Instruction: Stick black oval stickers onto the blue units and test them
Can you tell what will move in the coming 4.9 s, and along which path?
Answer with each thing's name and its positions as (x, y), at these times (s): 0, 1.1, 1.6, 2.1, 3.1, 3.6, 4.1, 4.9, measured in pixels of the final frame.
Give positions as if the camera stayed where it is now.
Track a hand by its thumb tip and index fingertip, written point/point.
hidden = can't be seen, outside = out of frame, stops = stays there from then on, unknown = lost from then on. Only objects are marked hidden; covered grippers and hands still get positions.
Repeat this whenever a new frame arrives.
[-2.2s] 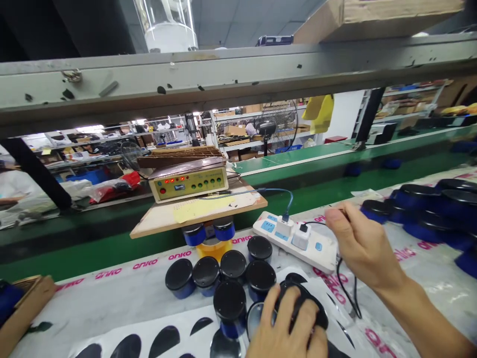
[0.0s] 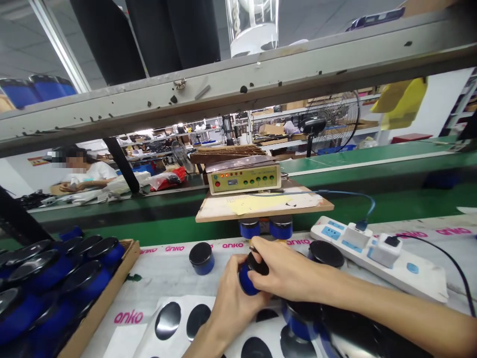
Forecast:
blue unit with black top: (252, 273) (208, 281) stops
blue unit with black top: (301, 318) (301, 318) (301, 318) (290, 299) (233, 269) stops
blue unit with black top: hidden hidden outside (459, 327) (394, 322) (394, 322) (394, 322) hidden
blue unit with black top: hidden hidden hidden hidden hidden outside (445, 225) (314, 249)

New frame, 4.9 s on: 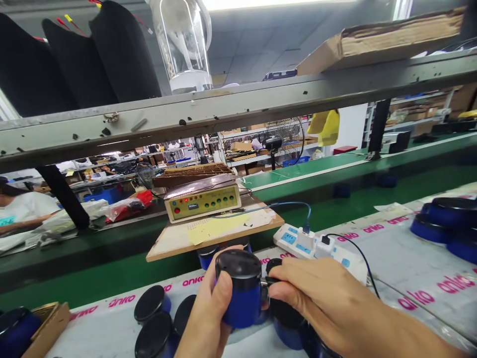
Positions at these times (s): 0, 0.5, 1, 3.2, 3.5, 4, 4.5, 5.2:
blue unit with black top: (186, 315) (186, 315) (186, 315) (194, 297) (219, 300) (198, 313) (96, 340) (90, 356)
blue unit with black top: (221, 309) (221, 309) (221, 309) (221, 309) (219, 312) (216, 316) (213, 321) (200, 313)
blue unit with black top: (240, 286) (238, 275) (240, 270) hidden hidden hidden hidden hidden
left hand: (228, 265)/(238, 250) (259, 294)/(235, 245) (233, 290)/(270, 291) (197, 332)/(207, 270) (230, 335)/(223, 282) (205, 322)/(197, 292) (99, 346)/(108, 315) (172, 307)/(168, 298)
right hand: (275, 284)/(270, 290) (263, 275)/(263, 289) (260, 282)/(260, 298) (229, 319)/(237, 295) (213, 295)/(221, 290) (178, 275)/(201, 277) (205, 323)/(205, 322) (192, 324)/(190, 324)

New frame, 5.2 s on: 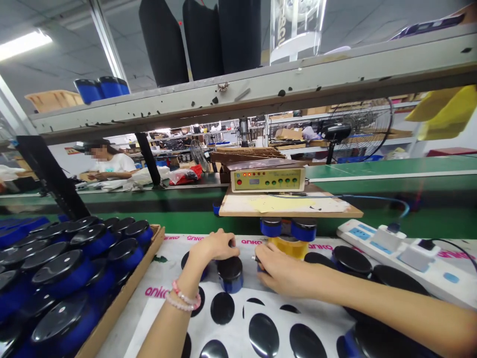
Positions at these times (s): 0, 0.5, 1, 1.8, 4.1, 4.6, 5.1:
blue unit with black top: (230, 272) (217, 271) stops
blue unit with black top: (264, 266) (305, 296) (311, 300) (311, 300) hidden hidden hidden
blue unit with black top: (321, 268) (321, 268) (318, 266) (247, 265) (233, 256) stops
blue unit with black top: hidden hidden hidden hidden hidden outside (451, 258)
left hand: (242, 253)/(235, 247) (232, 274)/(229, 259) (248, 268)/(241, 242) (228, 250)/(224, 238) (385, 347)/(377, 304) unknown
right hand: (263, 270)/(262, 269) (309, 295)/(306, 290) (314, 264)/(312, 259) (247, 268)/(247, 262) outside outside outside/(435, 223)

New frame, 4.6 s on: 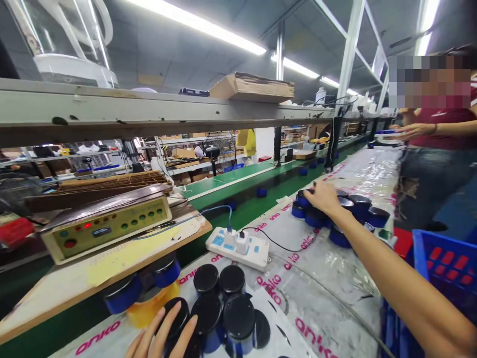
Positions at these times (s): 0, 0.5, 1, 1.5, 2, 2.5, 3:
blue unit with black top: (307, 197) (228, 258) (119, 343) (119, 353) (108, 337) (106, 337) outside
right hand: (306, 189)/(310, 186) (233, 261)/(224, 229) (144, 347)/outside (159, 340)/(179, 356) (154, 319)/(149, 342) (146, 322)/(137, 347) (129, 356)/outside

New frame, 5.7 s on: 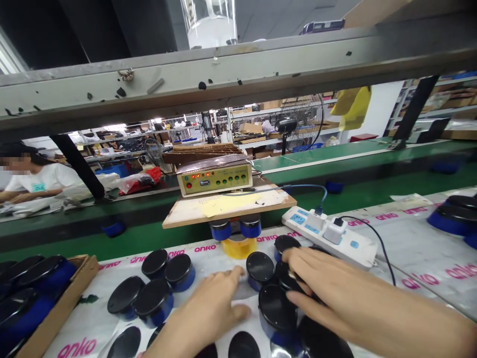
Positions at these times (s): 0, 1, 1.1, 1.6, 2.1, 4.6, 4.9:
blue unit with black top: (260, 270) (226, 281) (205, 287) (195, 291) (183, 298) hidden hidden
blue unit with black top: hidden hidden hidden hidden hidden (318, 271) (243, 248)
left hand: (251, 312)/(252, 276) (224, 312)/(235, 266) (199, 317)/(213, 280) (200, 321)/(205, 272) (170, 272)/(172, 255) (318, 318)/(286, 244) (234, 229)/(247, 233)
right hand: (294, 296)/(288, 290) (254, 264)/(253, 244) (263, 288)/(267, 272) (257, 314)/(250, 319) (247, 321)/(243, 312) (333, 291)/(312, 237) (309, 249)/(311, 272)

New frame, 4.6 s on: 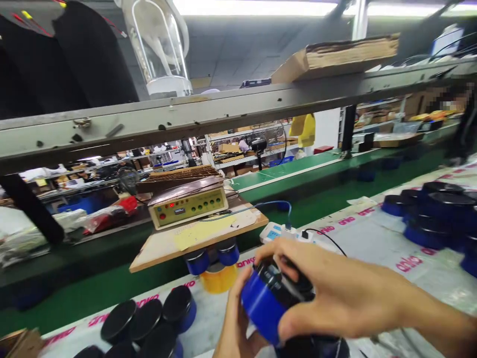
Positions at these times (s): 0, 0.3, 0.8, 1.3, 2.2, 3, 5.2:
blue unit with black top: (272, 298) (207, 284) (220, 297) (217, 294) (217, 290) hidden hidden
left hand: (264, 356)/(248, 272) (196, 265)/(212, 266) (203, 275)/(218, 258) (236, 318)/(207, 263) (221, 313)/(216, 279) outside/(241, 319) (256, 351)/(248, 282)
right hand: (284, 318)/(268, 261) (256, 278)/(264, 301) (244, 305)/(272, 327) (247, 287)/(255, 303) (239, 300)/(240, 307) (260, 319)/(259, 304) outside/(260, 317)

